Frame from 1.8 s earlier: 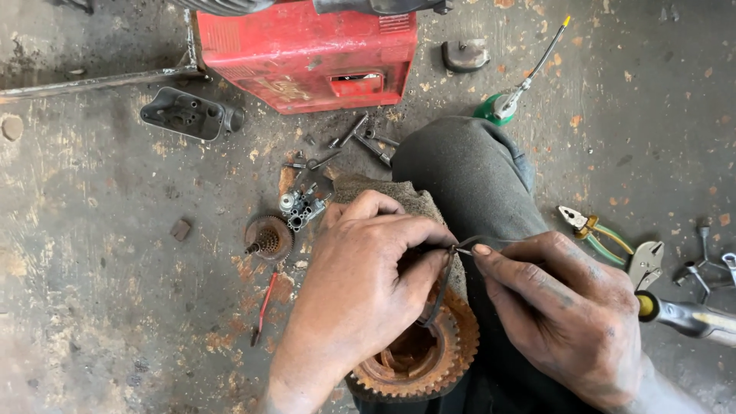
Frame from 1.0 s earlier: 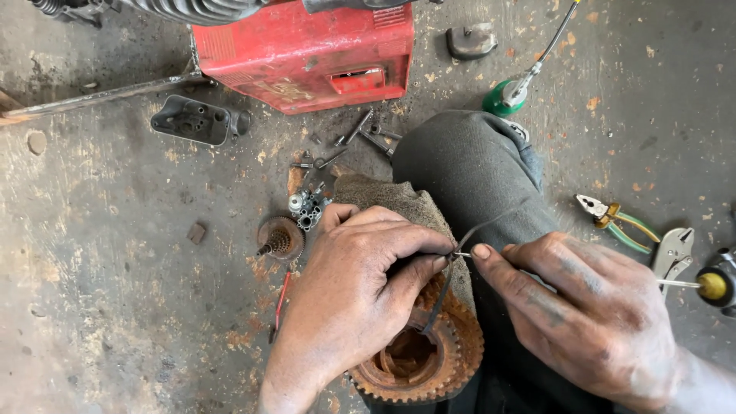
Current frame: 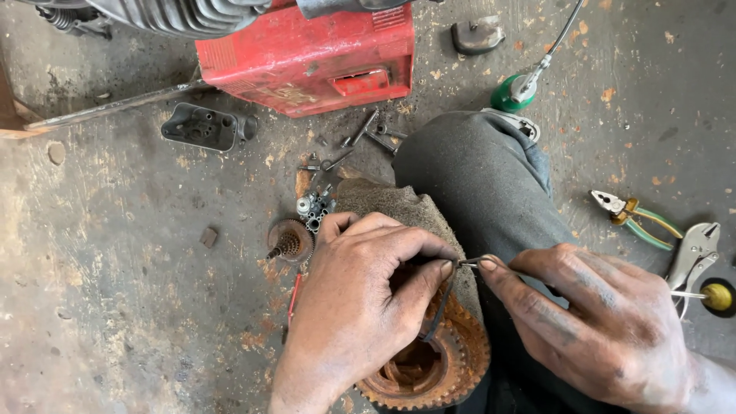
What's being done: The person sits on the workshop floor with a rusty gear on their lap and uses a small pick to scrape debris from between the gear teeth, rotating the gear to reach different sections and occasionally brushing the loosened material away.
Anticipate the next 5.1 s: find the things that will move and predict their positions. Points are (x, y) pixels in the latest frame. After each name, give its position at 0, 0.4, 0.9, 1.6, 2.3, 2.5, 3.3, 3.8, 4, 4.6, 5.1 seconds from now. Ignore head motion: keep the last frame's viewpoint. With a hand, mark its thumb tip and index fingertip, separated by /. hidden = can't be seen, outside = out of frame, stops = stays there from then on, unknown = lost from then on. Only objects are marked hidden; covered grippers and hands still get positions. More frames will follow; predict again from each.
rusty gears bundled with a black zip tie: (431, 359) (430, 361) (430, 362) (432, 363) (439, 361) (439, 360) (450, 367) (445, 375) (445, 378) (451, 370) (450, 364)
screwdriver with a black and yellow handle: (679, 293) (679, 306) (692, 304) (691, 313) (677, 317) (675, 307) (680, 310) (684, 308) (675, 304) (639, 302) (670, 265)
left hand: (442, 276)/(446, 267) (436, 278)/(451, 266) (439, 279)/(448, 270) (441, 277)/(449, 271) (442, 277)/(448, 272) (443, 280)/(448, 272) (444, 290)/(452, 275) (441, 301)/(443, 290) (447, 296)/(443, 290) (443, 283)/(444, 278) (444, 282)/(451, 272)
right hand: (516, 287)/(489, 267) (515, 285)/(486, 266) (508, 289)/(486, 268) (513, 296)/(480, 267) (495, 292)/(478, 276) (497, 290)/(477, 275) (496, 299)/(480, 285) (498, 307)/(480, 293) (498, 300)/(482, 284) (487, 279)/(482, 278) (480, 275)/(475, 263)

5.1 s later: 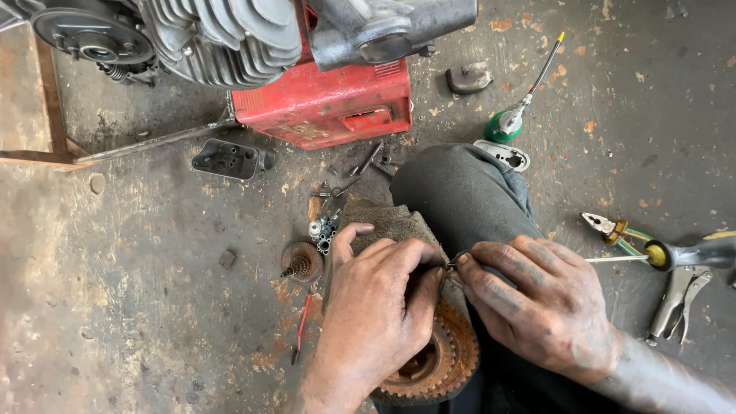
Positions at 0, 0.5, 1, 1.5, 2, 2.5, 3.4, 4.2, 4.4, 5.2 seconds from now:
rusty gears bundled with a black zip tie: (439, 354) (441, 358) (440, 367) (437, 372) (435, 366) (437, 363) (435, 367) (454, 322) (449, 336) (427, 333)
screwdriver with a black and yellow handle: (627, 259) (635, 263) (654, 284) (665, 283) (643, 268) (638, 258) (529, 230) (481, 198) (491, 213) (518, 221)
left hand: (434, 281)/(439, 272) (436, 286)/(443, 272) (443, 297)/(447, 286) (443, 303)/(449, 285) (444, 287)/(447, 279) (442, 286)/(444, 279) (450, 297)/(445, 286) (459, 320)/(426, 286) (442, 323)/(406, 274) (435, 274)/(443, 260)
right hand: (467, 275)/(460, 264) (470, 280)/(465, 275) (478, 288)/(474, 285) (483, 291)/(475, 288) (469, 280)/(472, 271) (475, 282)/(470, 266) (478, 300)/(469, 281) (448, 265)/(431, 256) (456, 273)/(442, 266) (469, 272)/(468, 235)

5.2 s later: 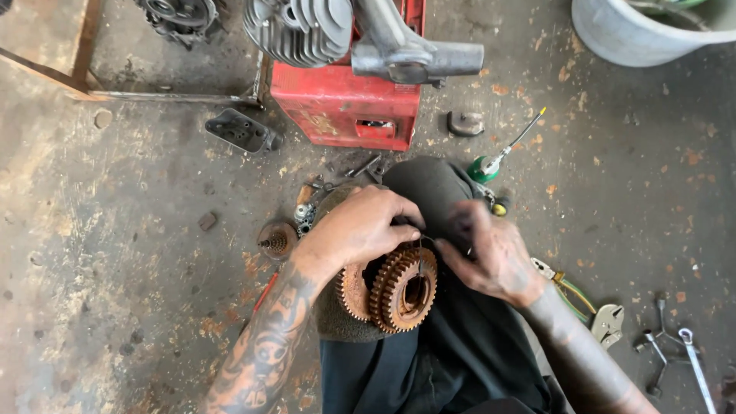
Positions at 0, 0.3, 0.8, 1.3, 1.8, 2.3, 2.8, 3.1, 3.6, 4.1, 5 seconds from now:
rusty gears bundled with a black zip tie: (393, 290) (393, 294) (401, 280) (417, 265) (421, 260) (424, 260) (424, 262) (425, 268) (422, 270) (426, 277) (432, 281)
screwdriver with a black and yellow handle: (495, 212) (501, 216) (514, 225) (528, 235) (529, 208) (530, 202) (558, 198) (563, 198) (566, 195) (573, 209) (595, 244)
left hand: (412, 238)/(422, 231) (424, 251)/(433, 237) (427, 216)/(422, 215) (429, 206)/(428, 205) (432, 209)/(429, 211) (435, 208)/(432, 211) (437, 210)/(431, 214) (436, 212)/(430, 217) (435, 213)/(429, 218) (424, 241)/(429, 233) (431, 240)/(433, 234)
right hand: (442, 249)/(448, 216) (516, 263)/(517, 246) (553, 268)/(570, 254) (463, 260)/(445, 238) (463, 246)/(453, 234) (457, 249)/(448, 235) (461, 254)/(449, 236) (458, 251)/(448, 236) (454, 244)/(446, 235) (462, 245)/(451, 239) (473, 269)/(470, 267)

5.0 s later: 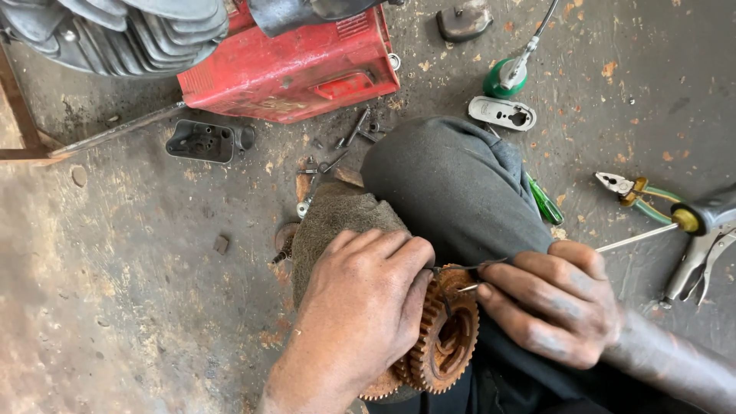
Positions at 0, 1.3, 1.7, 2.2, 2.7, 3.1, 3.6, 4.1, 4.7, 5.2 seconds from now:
rusty gears bundled with a black zip tie: (435, 334) (436, 338) (439, 337) (445, 341) (449, 344) (461, 349) (446, 340) (443, 340) (444, 336) (446, 334)
screwdriver with a black and yellow handle: (644, 236) (588, 204) (590, 212) (571, 223) (577, 249) (580, 251) (550, 223) (567, 226) (579, 215) (586, 225)
left hand: (422, 277)/(422, 269) (425, 283)/(430, 270) (427, 284)/(430, 273) (431, 288)/(433, 278) (464, 285)/(453, 274) (467, 285)/(451, 274) (443, 267)/(431, 272) (441, 263)/(431, 271) (443, 258)/(433, 266) (427, 288)/(443, 260)
right hand: (485, 292)/(480, 294) (462, 276)/(456, 260) (458, 277)/(458, 263) (463, 281)/(466, 269) (462, 282)/(468, 268) (461, 286)/(467, 269) (470, 285)/(468, 272) (463, 283)/(461, 274) stops

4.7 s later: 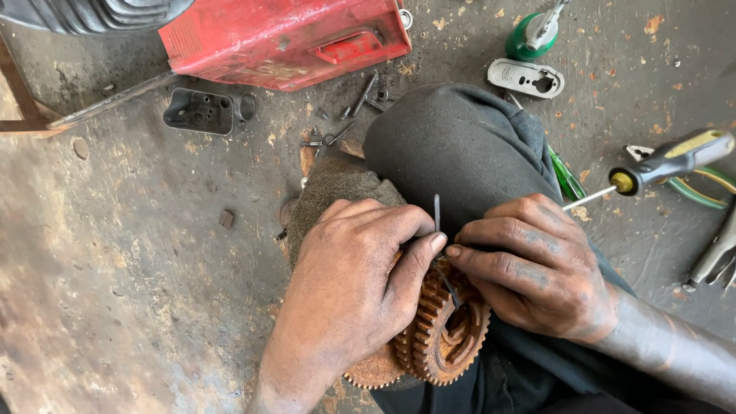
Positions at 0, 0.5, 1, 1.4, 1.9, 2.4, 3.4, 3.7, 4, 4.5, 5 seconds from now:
screwdriver with a black and yellow handle: (596, 195) (602, 206) (635, 224) (631, 181) (616, 163) (613, 169) (692, 186) (664, 193) (649, 200) (649, 205) (645, 211)
left hand: (435, 243)/(425, 252) (417, 275)/(435, 245) (418, 268)/(432, 244) (413, 269)/(430, 249) (420, 267)/(429, 243) (422, 270)/(436, 242) (430, 270)/(430, 263) (425, 270)/(425, 259) (429, 267)/(429, 257) (432, 271)/(438, 259) (434, 271)/(445, 261)
right hand: (463, 269)/(453, 258) (460, 269)/(456, 261) (467, 276)/(453, 256) (469, 285)/(453, 261) (462, 280)/(452, 256) (458, 271)/(458, 261) (482, 243)/(482, 244) (481, 259)/(477, 250) (476, 266)/(470, 254) (475, 272)/(468, 258) (470, 270)/(466, 257)

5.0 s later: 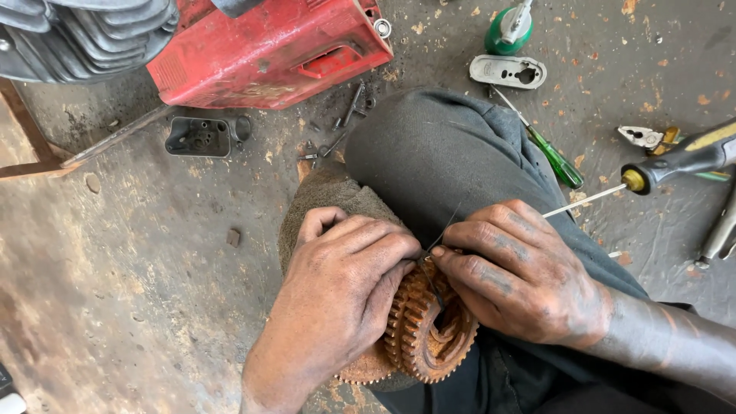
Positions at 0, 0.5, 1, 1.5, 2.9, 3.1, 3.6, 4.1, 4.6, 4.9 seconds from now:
screwdriver with a black and yellow handle: (596, 197) (612, 205) (604, 205) (597, 200) (543, 278) (546, 280) (529, 282) (524, 263) (536, 264) (560, 276)
left hand: (407, 270)/(416, 260) (398, 274)/(415, 255) (394, 273)/(411, 255) (401, 274)/(408, 262) (394, 278)/(398, 255) (389, 270)/(396, 253) (387, 260)/(385, 249) (389, 264)/(386, 253) (394, 260)/(392, 248) (395, 262)/(393, 251)
right hand: (446, 268)/(438, 255) (446, 280)/(435, 259) (453, 297)/(437, 276) (457, 285)/(430, 262) (546, 296)/(515, 265) (552, 294)/(520, 270) (527, 295)/(499, 270) (515, 272)/(506, 254) (508, 271)/(471, 247) (470, 293)/(452, 270)

